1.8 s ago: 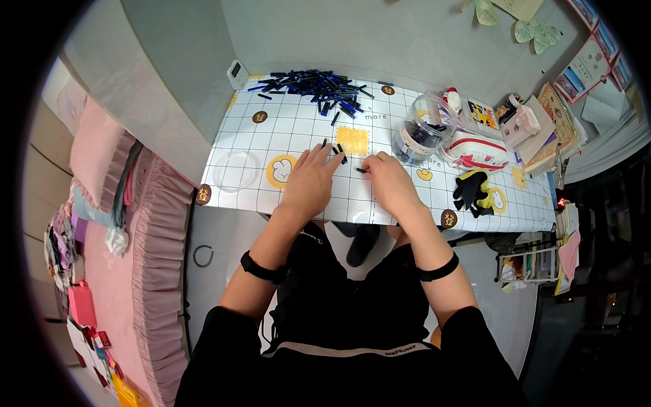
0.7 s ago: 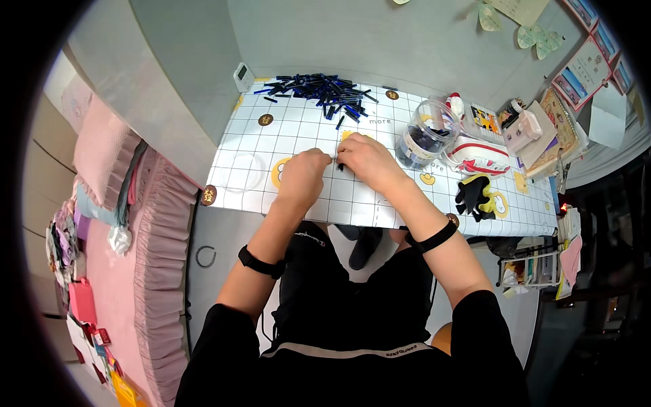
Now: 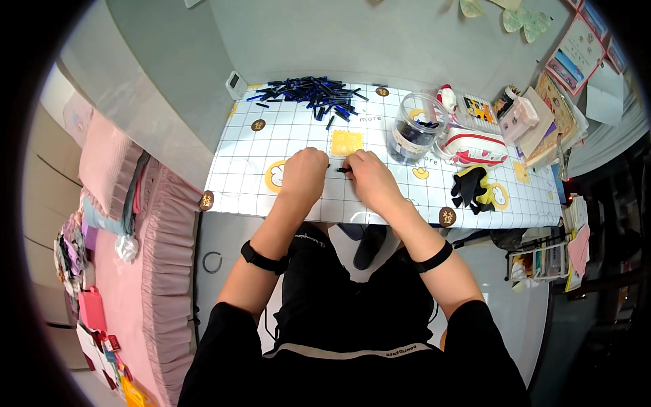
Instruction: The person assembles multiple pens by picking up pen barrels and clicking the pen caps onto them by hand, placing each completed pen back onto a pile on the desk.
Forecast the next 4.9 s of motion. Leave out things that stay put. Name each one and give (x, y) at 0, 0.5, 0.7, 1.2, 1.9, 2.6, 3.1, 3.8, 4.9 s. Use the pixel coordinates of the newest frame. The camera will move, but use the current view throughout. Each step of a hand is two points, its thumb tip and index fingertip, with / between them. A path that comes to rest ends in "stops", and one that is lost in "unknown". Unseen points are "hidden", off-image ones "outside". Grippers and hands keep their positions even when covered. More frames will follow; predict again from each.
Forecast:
small bunch of dark blue pen parts: (341, 169) (340, 159) (340, 164) (343, 168) (343, 164) (340, 164) (342, 166) (361, 156) hidden
left hand: (328, 168)/(335, 167) (355, 164)/(353, 153) (354, 169)/(354, 158) (354, 173)/(353, 162) (356, 169)/(357, 156) (354, 169)/(353, 155) (356, 168)/(356, 158) (375, 159)/(376, 147) (356, 125)/(350, 97)
right hand: (367, 171)/(366, 166) (363, 163)/(367, 155) (362, 169)/(367, 160) (365, 172)/(367, 161) (365, 167)/(366, 157) (363, 168)/(365, 154) (363, 169)/(365, 157) (381, 163)/(384, 151) (402, 148)/(404, 132)

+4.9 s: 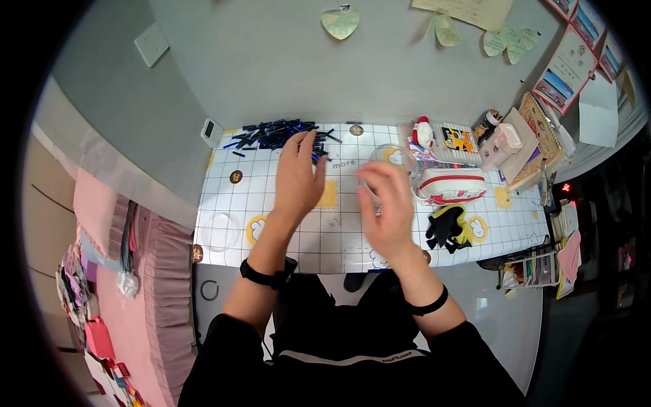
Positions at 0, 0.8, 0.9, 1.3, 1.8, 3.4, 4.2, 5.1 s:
small bunch of dark blue pen parts: hidden (317, 186) (318, 192) (326, 210) (317, 210) (310, 195) (313, 201) (329, 197)
small bunch of dark blue pen parts: hidden (311, 167) (311, 172) (320, 188) (318, 182) stops
left hand: (340, 158)/(333, 130) (321, 201)/(330, 173) (322, 205)/(331, 179) (327, 223)/(338, 203) (323, 215)/(328, 193) (320, 200)/(310, 193) (316, 214)/(309, 208) (341, 199)/(341, 190)
right hand: (383, 184)/(384, 168) (338, 195)/(333, 165) (337, 198)/(333, 171) (354, 220)/(342, 194) (345, 215)/(342, 199) (340, 194)/(347, 187) (338, 197)/(341, 191) (349, 200)/(349, 189)

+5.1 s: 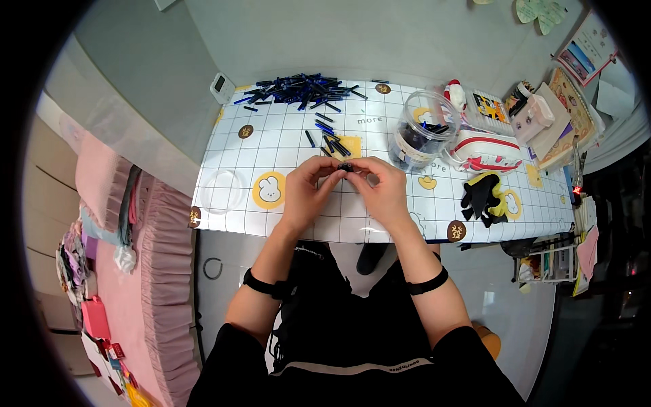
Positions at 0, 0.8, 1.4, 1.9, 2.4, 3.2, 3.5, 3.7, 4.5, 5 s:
small bunch of dark blue pen parts: (346, 167) (351, 172) (350, 176) (348, 168) (385, 148) (408, 135) hidden hidden hidden hidden
small bunch of dark blue pen parts: (333, 147) (333, 147) (333, 147) (333, 147) (333, 147) (333, 147) (333, 147) (333, 155) (335, 164) (339, 164)
left hand: (359, 169)/(359, 159) (362, 176)/(363, 164) (362, 178)/(364, 167) (363, 170)/(362, 162) (398, 150)/(403, 137) (412, 136)/(416, 118) (328, 141)/(334, 126) (333, 162)/(342, 144) (349, 170)/(349, 155) (324, 167)/(331, 155)
right hand: (367, 171)/(368, 158) (374, 177)/(373, 159) (373, 181)/(371, 160) (369, 172)/(368, 158) (408, 153)/(413, 136) (442, 138)/(444, 123) (381, 169)/(378, 155) (360, 180)/(357, 160) (364, 172)/(363, 162) (382, 169)/(384, 157)

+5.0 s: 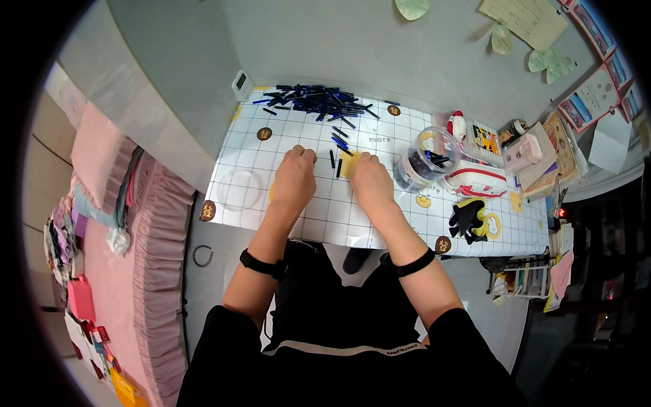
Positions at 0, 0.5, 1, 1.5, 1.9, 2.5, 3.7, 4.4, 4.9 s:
small bunch of dark blue pen parts: (339, 167) (345, 165) (327, 172) (338, 175) (339, 166) (340, 168) (343, 180) (347, 169) (409, 133)
left hand: (323, 167)/(331, 157) (328, 175)/(333, 163) (333, 181)/(336, 172) (339, 180)/(336, 172) (348, 175)/(345, 167) (352, 174)/(349, 164) (355, 184)/(354, 176) (359, 173)/(360, 165) (418, 144)/(423, 131)
right hand: (377, 176)/(380, 164) (371, 177)/(374, 165) (350, 155)/(348, 145) (374, 173)/(369, 168) (365, 172)/(367, 163) (362, 174)/(365, 165) (365, 185)/(367, 173) (369, 175)/(371, 168) (435, 146)/(440, 134)

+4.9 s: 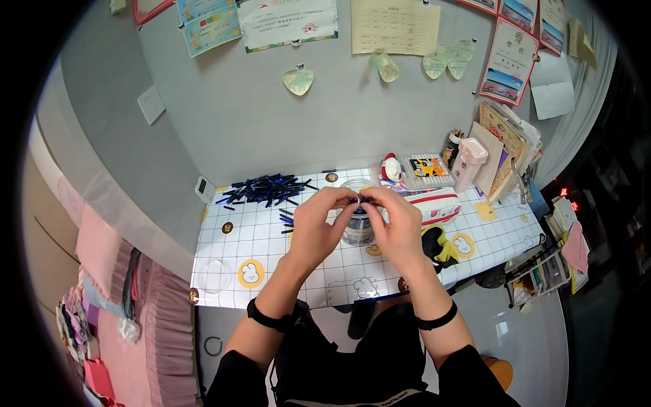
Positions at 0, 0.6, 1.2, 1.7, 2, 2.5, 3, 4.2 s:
small bunch of dark blue pen parts: (359, 200) (367, 212) hidden hidden hidden hidden hidden hidden
small bunch of blue and black pen parts: (287, 220) (287, 220) (308, 224) (317, 227) (313, 231) (303, 232) (311, 227) (311, 236)
left hand: (372, 207)/(371, 195) (371, 202)/(368, 190) (326, 234)/(321, 214) (336, 234)/(334, 227) (324, 241)/(323, 239) (323, 237)/(314, 236) (334, 233)/(319, 227) (314, 235)/(314, 231)
right hand: (387, 203)/(386, 192) (398, 201)/(397, 193) (338, 236)/(335, 217) (349, 229)/(343, 222) (347, 227)/(344, 223) (336, 227)/(335, 226) (339, 213)/(335, 204) (345, 229)/(344, 224)

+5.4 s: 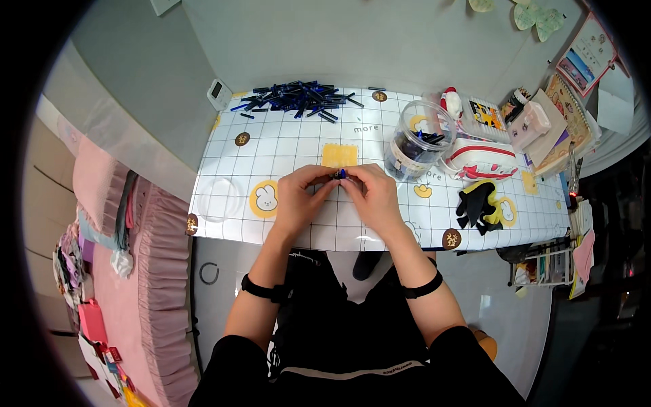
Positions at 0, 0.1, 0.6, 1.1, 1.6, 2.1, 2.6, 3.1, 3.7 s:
small bunch of blue and black pen parts: (340, 174) (341, 175) (342, 181) (343, 183) (342, 182) (336, 172) (376, 140) (408, 113) hidden
left hand: (353, 179)/(351, 169) (353, 179)/(351, 167) (356, 184)/(355, 172) (354, 186)/(354, 176) (354, 187)/(353, 176) (352, 175)/(348, 167) (388, 145)/(391, 131) (420, 114)/(422, 107) (397, 110)/(394, 99)
right hand: (363, 180)/(364, 169) (364, 181)/(364, 168) (364, 183)/(365, 171) (364, 185)/(367, 174) (364, 186)/(367, 173) (357, 177)/(360, 168) (405, 148)/(407, 138) (435, 116)/(433, 104) (419, 117)/(420, 103)

